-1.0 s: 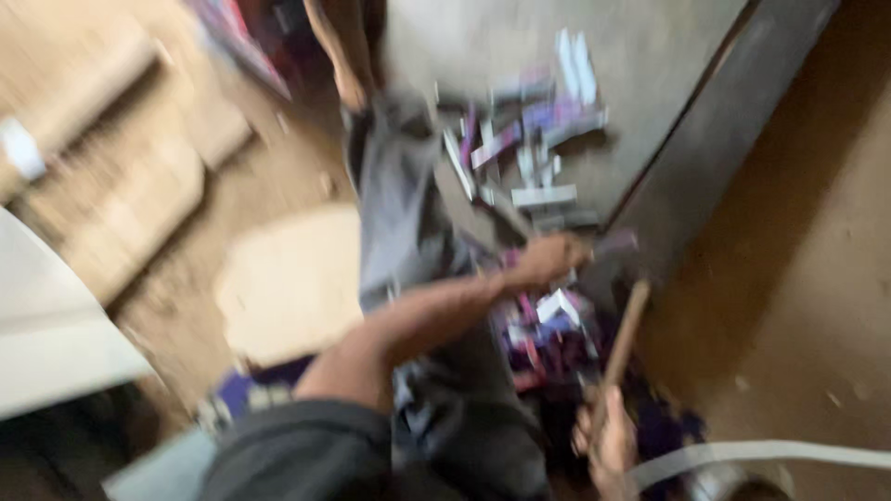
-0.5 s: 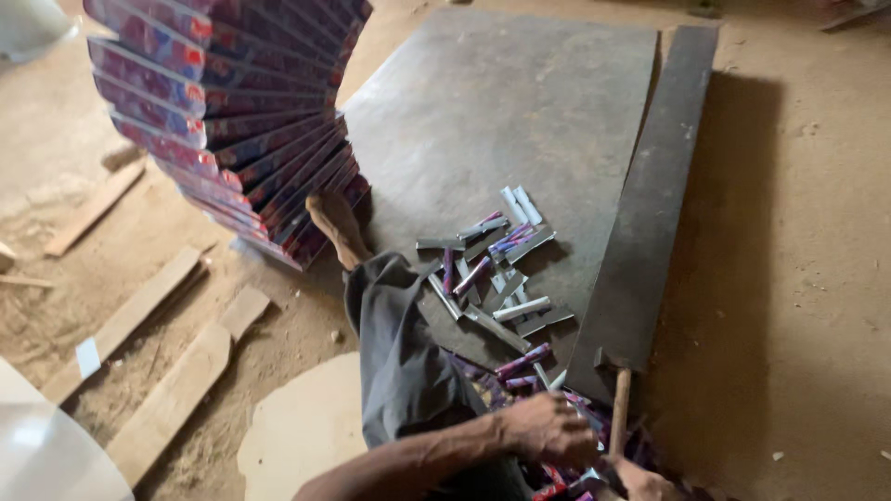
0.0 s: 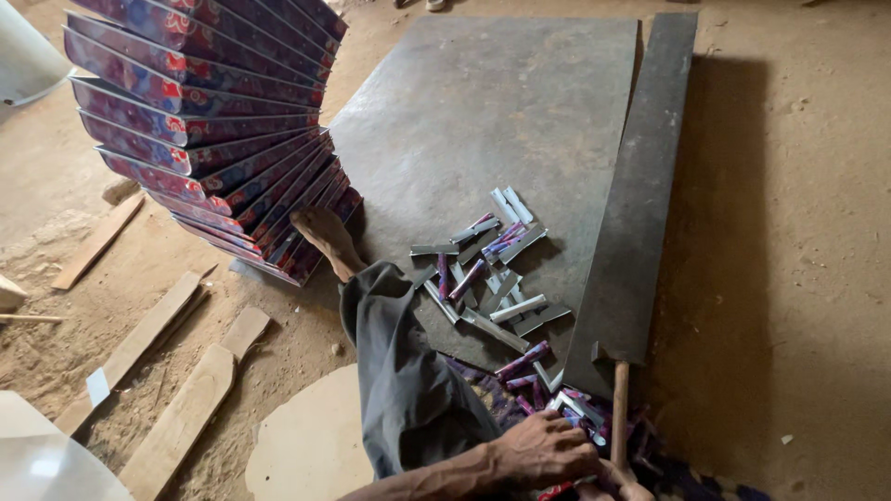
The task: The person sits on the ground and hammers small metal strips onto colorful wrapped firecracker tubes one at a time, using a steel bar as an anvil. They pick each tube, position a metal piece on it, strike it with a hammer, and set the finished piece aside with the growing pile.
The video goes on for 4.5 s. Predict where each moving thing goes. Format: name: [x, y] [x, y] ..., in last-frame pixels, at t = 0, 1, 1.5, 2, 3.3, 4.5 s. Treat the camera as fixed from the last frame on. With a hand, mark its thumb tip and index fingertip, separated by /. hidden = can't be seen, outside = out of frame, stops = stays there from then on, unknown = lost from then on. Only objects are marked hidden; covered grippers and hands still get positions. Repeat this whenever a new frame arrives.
wooden-handled hammer: [620, 415] [629, 445] [674, 409] [640, 407] [648, 388] [639, 418]
left hand: [578, 471]/[591, 452] [582, 364]/[586, 379] [578, 352]/[575, 375] [580, 353]/[580, 372] [592, 371]/[578, 371] [592, 371]/[579, 374]
right hand: [591, 459]/[594, 449] [629, 463]/[649, 441] [677, 493]/[703, 452] [668, 480]/[674, 433] [664, 466]/[673, 427] [667, 493]/[672, 452]

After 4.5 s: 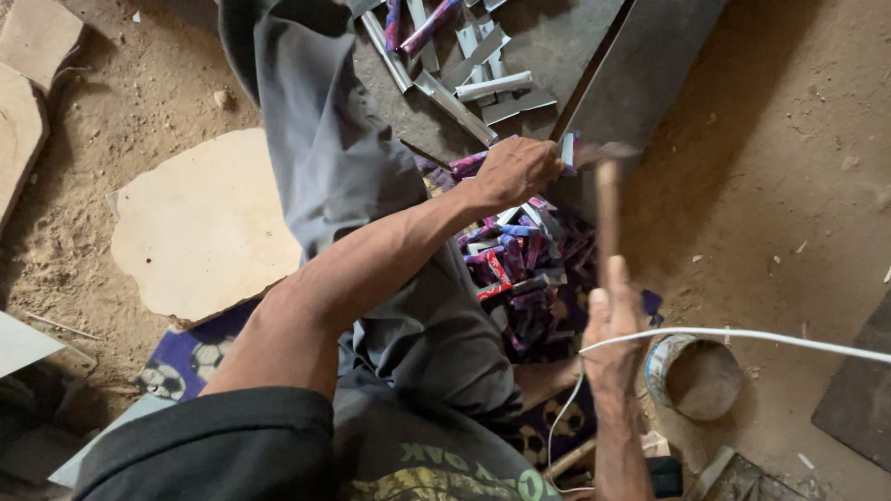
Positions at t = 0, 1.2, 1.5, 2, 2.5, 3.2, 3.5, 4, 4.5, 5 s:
wooden-handled hammer: [608, 230] [624, 246] [638, 223] [608, 211] [588, 245] [596, 214] [587, 234] [591, 229] [611, 246] [603, 229]
purple printed metal piece: [568, 153] [568, 165] [568, 164] [569, 164] [617, 210] hidden hidden hidden hidden hidden
silver folded metal strip: [457, 110] [457, 110] [457, 110] [457, 110] [457, 110] [457, 110] [482, 122] [523, 142] [563, 161] [564, 166]
left hand: [558, 168]/[541, 169] [555, 150]/[526, 171] [554, 150]/[524, 170] [556, 151]/[528, 171] [593, 215]/[586, 197] [524, 169]/[510, 166] [465, 106]/[460, 101] [504, 90]/[492, 88] [537, 173]/[524, 174] [542, 179]/[527, 179]
right hand: [603, 295]/[622, 263] [597, 307]/[621, 283] [606, 287]/[632, 262] [602, 269]/[622, 239] [637, 249]/[655, 220] [572, 251]/[586, 235] [566, 262]/[595, 245] [568, 273]/[569, 271] [588, 304]/[621, 276] [584, 289]/[608, 257]

